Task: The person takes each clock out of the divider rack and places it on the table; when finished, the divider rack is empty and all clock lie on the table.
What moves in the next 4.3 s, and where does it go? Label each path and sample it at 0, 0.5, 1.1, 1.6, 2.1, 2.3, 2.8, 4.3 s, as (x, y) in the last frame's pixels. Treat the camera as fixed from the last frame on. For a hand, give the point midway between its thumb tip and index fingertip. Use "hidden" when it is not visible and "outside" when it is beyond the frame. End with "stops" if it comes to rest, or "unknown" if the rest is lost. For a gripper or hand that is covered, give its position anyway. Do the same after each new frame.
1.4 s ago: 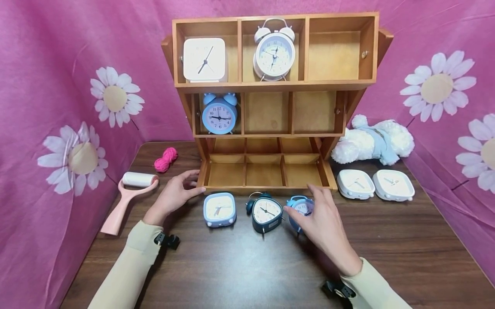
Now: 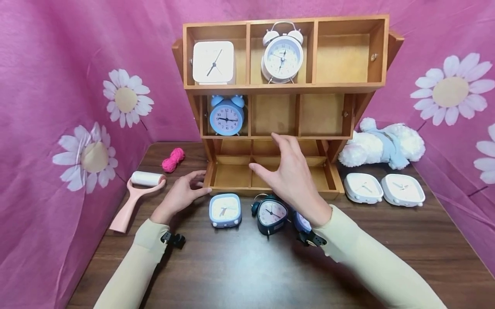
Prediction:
right hand: (266, 150) (251, 137) (237, 125) (233, 116) (229, 113) (226, 113) (223, 113) (221, 112)

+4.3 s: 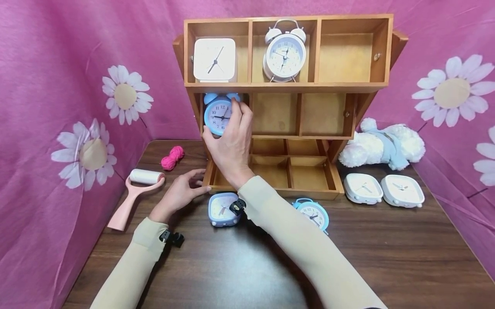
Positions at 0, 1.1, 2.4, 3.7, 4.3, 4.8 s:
larger blue twin-bell alarm clock: (221, 117) (228, 123) (251, 142) (291, 159) (315, 172) (336, 187)
right hand: (222, 110) (229, 118) (252, 138) (295, 157) (319, 169) (341, 185)

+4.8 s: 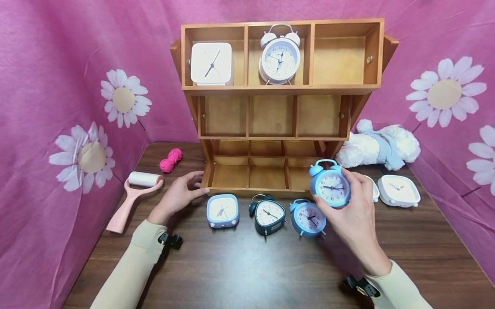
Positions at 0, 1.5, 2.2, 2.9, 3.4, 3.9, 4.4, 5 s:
larger blue twin-bell alarm clock: (332, 187) (349, 221) (348, 222) (347, 223) stops
right hand: (336, 185) (355, 220) (355, 221) (355, 222) (355, 222) (360, 209) (355, 185) (351, 156)

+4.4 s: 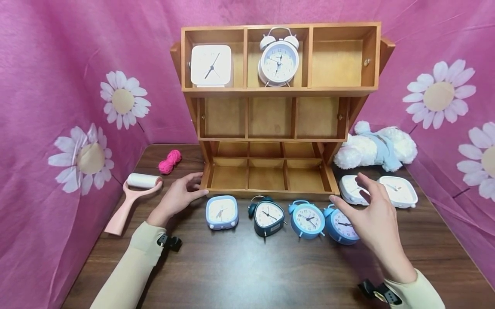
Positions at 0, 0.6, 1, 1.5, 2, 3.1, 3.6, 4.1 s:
right hand: (353, 185) (349, 156) (340, 129) (323, 102) (311, 82) (286, 59) (282, 55) (281, 55)

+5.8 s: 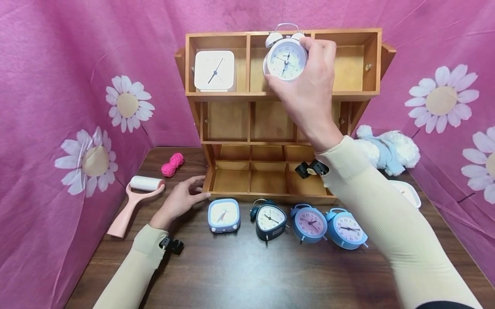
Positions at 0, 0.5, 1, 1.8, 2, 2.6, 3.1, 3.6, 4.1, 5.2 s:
white twin-bell alarm clock: (286, 61) (298, 60) (320, 62) (355, 93) (364, 103) (375, 132) (383, 157) (385, 183) (388, 202) (390, 228)
right hand: (287, 54) (299, 53) (322, 56) (359, 90) (367, 101) (382, 131) (392, 157) (395, 183) (397, 202) (400, 227)

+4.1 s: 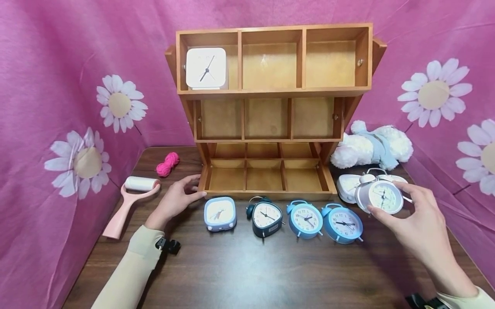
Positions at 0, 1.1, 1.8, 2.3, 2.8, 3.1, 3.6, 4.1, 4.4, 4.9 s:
white twin-bell alarm clock: (381, 197) (384, 223) (381, 227) stops
right hand: (391, 197) (394, 222) (389, 225) (389, 224) (391, 223) (392, 223) (396, 217) (387, 203) (375, 189) (347, 166)

